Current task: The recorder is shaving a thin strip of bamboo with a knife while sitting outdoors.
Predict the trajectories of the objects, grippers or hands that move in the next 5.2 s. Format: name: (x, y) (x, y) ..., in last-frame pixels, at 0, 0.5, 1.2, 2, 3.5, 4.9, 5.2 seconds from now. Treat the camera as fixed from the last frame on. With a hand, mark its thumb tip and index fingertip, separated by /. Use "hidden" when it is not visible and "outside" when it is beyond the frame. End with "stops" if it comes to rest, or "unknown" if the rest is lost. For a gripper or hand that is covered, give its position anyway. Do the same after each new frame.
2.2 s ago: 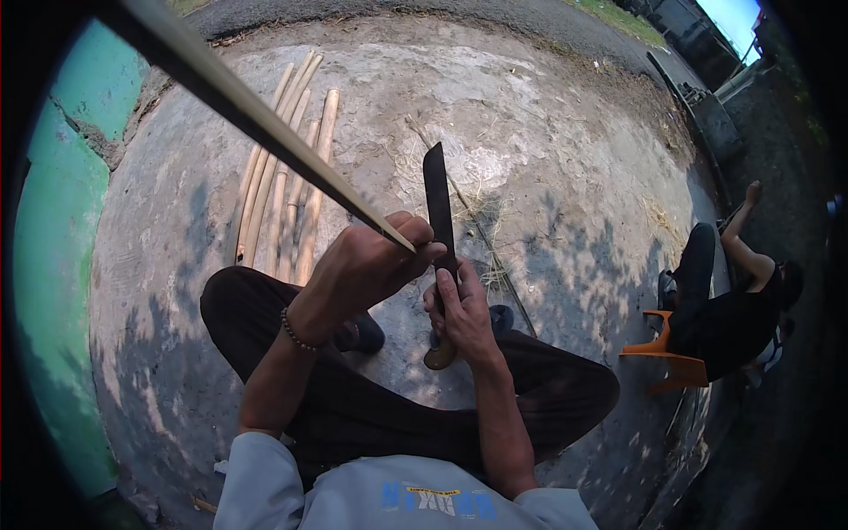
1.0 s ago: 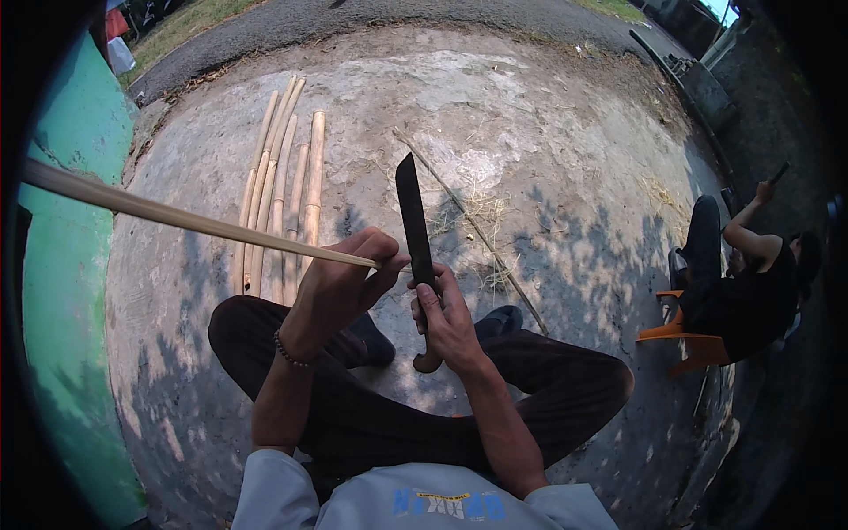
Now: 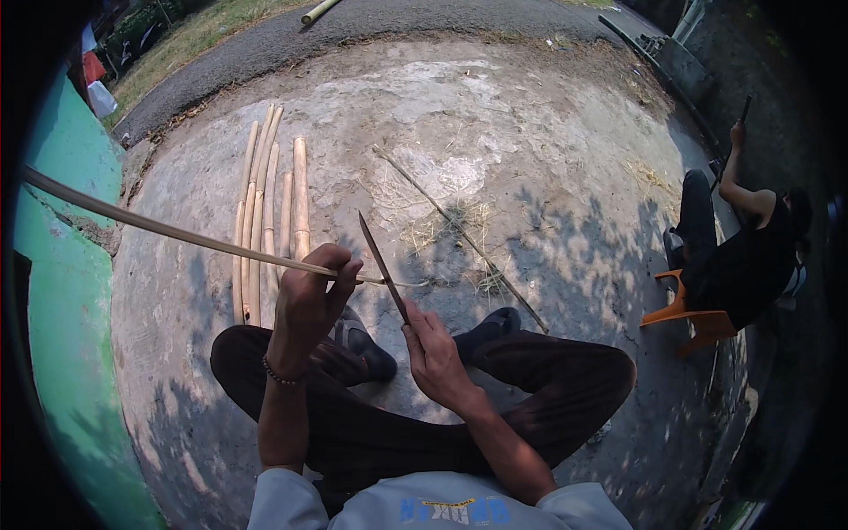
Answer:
machete-style knife with wooden handle: (395, 294) (429, 305) (435, 313) (423, 328) (436, 284) (516, 206) (511, 245)
thin pale bamboo strip: (232, 249) (237, 223) (239, 218) (254, 202) (232, 195) (496, 215) (462, 231)
left hand: (356, 257)/(345, 257) (349, 241)/(340, 245) (287, 209)/(288, 217) (285, 202)/(286, 197) (273, 206)/(269, 204) (455, 315)/(447, 304) (415, 256)/(396, 233)
right hand: (409, 328)/(406, 297) (430, 322)/(433, 300) (430, 324)/(441, 303) (417, 335)/(426, 316) (435, 304)/(448, 278) (509, 197)/(504, 201) (503, 231)/(498, 237)

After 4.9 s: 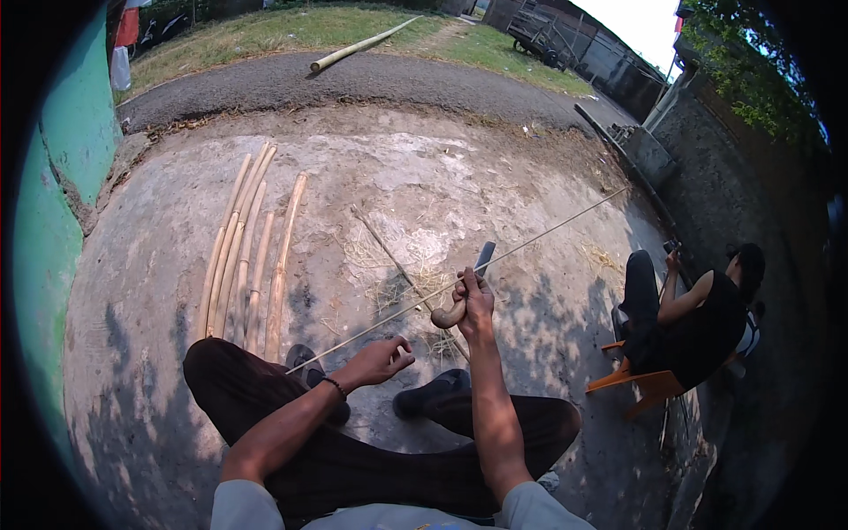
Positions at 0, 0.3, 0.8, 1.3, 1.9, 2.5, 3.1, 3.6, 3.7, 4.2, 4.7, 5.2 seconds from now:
machete-style knife with wooden handle: (476, 274) (467, 309) (410, 314) (412, 332) (352, 310) (340, 306) (351, 305) (360, 306) (378, 319) (365, 308) stops
thin pale bamboo strip: (457, 281) (425, 293) (339, 259) (262, 234) (288, 269) (302, 286) (311, 287) (325, 286) (327, 288) (322, 289) (327, 291) (296, 284)
left hand: (414, 364)/(406, 355) (384, 307)/(368, 286) (343, 248)/(342, 244) (294, 240)/(289, 236) (285, 258)/(277, 246) (292, 277)/(282, 265) (308, 283)/(300, 271) (323, 283)/(308, 268) (324, 283)/(310, 271) (317, 278)/(303, 272) (321, 279)/(308, 275) (319, 270)/(314, 273)
right hand: (470, 266)/(466, 269) (462, 296)/(456, 302) (411, 313)/(400, 312) (407, 338)/(412, 319) (366, 357)/(369, 315) (358, 360)/(358, 321) (368, 350)/(368, 320) (366, 345)/(370, 313) (381, 345)/(386, 320) (368, 342)/(377, 315) (370, 347)/(377, 324) (370, 342)/(373, 324)

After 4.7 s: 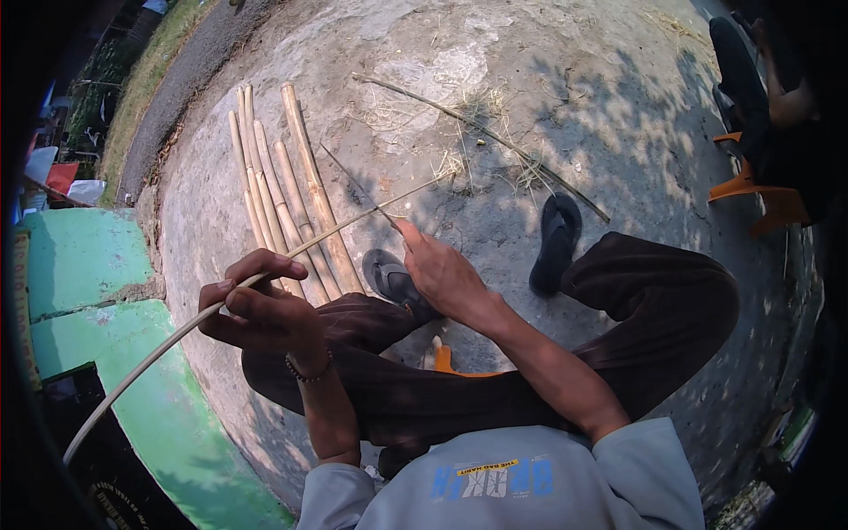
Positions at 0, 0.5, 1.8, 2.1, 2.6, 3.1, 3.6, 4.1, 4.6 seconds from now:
machete-style knife with wooden handle: (380, 208) (380, 213) (381, 213) (372, 214) (401, 201) (416, 197) (399, 208) (408, 196) (486, 220)
thin pale bamboo strip: (254, 278) (257, 259) (276, 277) (278, 279) (281, 277) (282, 287) (272, 279) (265, 266) (279, 280)
left hand: (223, 288)/(227, 274) (268, 225)/(275, 224) (308, 220)/(312, 216) (313, 216)/(311, 211) (317, 222)/(334, 225) (335, 215)/(351, 223) (320, 220)/(342, 219) (308, 217)/(332, 211) (331, 215)/(345, 226)
right hand: (407, 251)/(404, 215) (404, 246)/(400, 217) (414, 257)/(403, 224) (413, 255)/(404, 220) (422, 241)/(416, 212) (436, 232)/(433, 211) (423, 239)/(420, 211) (425, 229)/(424, 201) (494, 236)/(497, 227)

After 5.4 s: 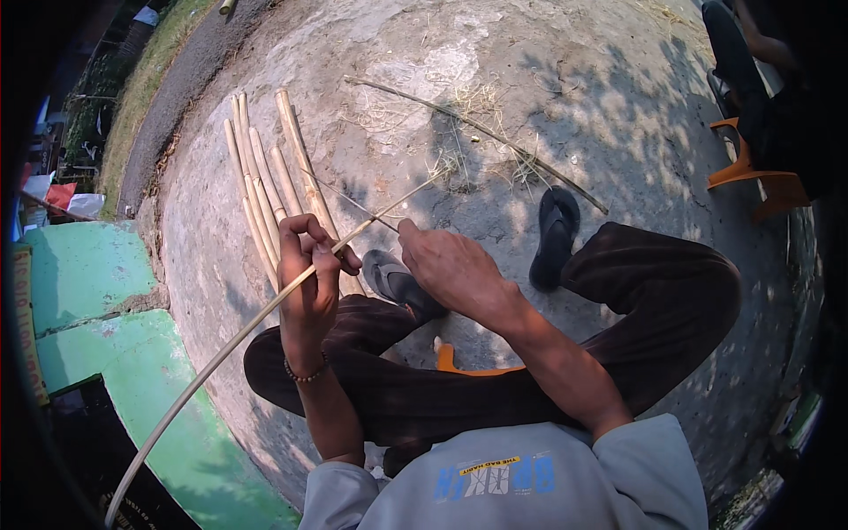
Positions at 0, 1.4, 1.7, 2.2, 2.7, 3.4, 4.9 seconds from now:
machete-style knife with wooden handle: (382, 221) (445, 202) (377, 208) (367, 214) (450, 182) (437, 183) (468, 200)
thin pale bamboo strip: (284, 293) (278, 272) (280, 276) (267, 270) (261, 267) (254, 264) (248, 257)
left hand: (322, 234)/(322, 231) (310, 221)/(312, 217) (312, 225)/(314, 220) (298, 219)/(309, 217) (298, 217)/(318, 204) (290, 219)/(309, 209) (281, 216)/(301, 208)
right hand: (413, 244)/(422, 239) (454, 228)/(455, 222) (409, 231)/(412, 220) (404, 243)/(405, 225) (451, 217)/(454, 203) (441, 219)/(446, 206) (469, 221)/(475, 210)

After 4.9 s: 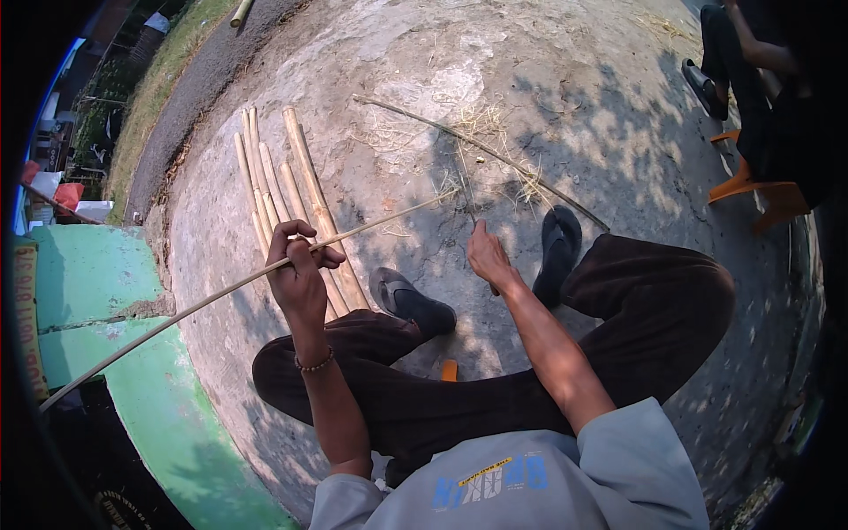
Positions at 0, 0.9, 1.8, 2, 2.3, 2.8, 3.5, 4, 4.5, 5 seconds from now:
machete-style knife with wooden handle: (473, 219) (454, 206) (391, 228) (452, 219) (466, 205) (358, 258) (461, 223) (390, 237) (495, 204) (482, 178)
thin pale bamboo strip: (262, 272) (268, 279) (268, 294) (268, 293) (269, 293) (261, 309) (259, 327) (249, 317) (237, 256) (241, 241)
left hand: (295, 234)/(313, 226) (299, 230)/(315, 224) (295, 239)/(311, 240) (294, 237)/(312, 241) (281, 246)/(297, 249) (264, 270)/(280, 277) (254, 278)/(272, 284) (250, 269)/(263, 276) (258, 237)/(274, 240) (246, 251)/(243, 242)
right hand: (474, 240)/(479, 229) (457, 228)/(460, 218) (415, 249)/(416, 233) (462, 240)/(467, 228) (463, 225)/(466, 217) (375, 285)/(376, 273) (464, 236)/(468, 231) (416, 260)/(414, 248) (501, 214)/(510, 218) (500, 199)/(498, 196)

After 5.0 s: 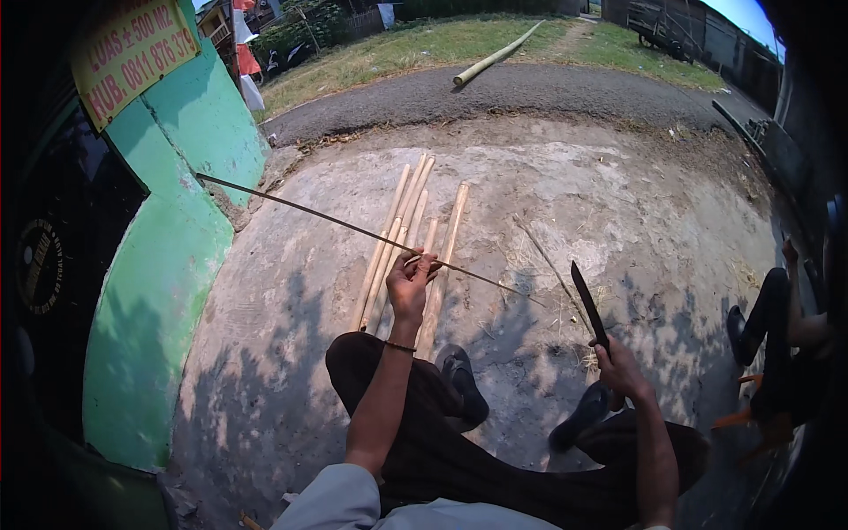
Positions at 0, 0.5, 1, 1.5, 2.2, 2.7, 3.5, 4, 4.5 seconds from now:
machete-style knife with wooden handle: (596, 325) (598, 315) (620, 351) (642, 370) (631, 381) (641, 380) (619, 327) (604, 332) (637, 302)
thin pale bamboo strip: (391, 242) (408, 262) (478, 267) (495, 314) (510, 305) (501, 325) stops
greenish bamboo strip: (563, 285) (563, 285) (563, 285) (563, 285) (568, 273) (581, 265) (559, 179) (527, 190) (499, 155)
left hand: (427, 253)/(425, 246) (410, 255)/(411, 246) (485, 254)/(480, 254) (500, 297)/(496, 296) (516, 276)/(510, 274) (522, 335)/(514, 336) (557, 170)/(561, 170) (535, 191)/(545, 186) (513, 161)/(522, 154)
right hand: (600, 342)/(597, 341) (598, 334)/(593, 334) (619, 361)/(624, 356) (630, 381)/(639, 379) (620, 392)/(624, 393) (641, 382)/(646, 380) (627, 346)/(627, 341) (611, 351)/(608, 348) (639, 316)/(634, 315)

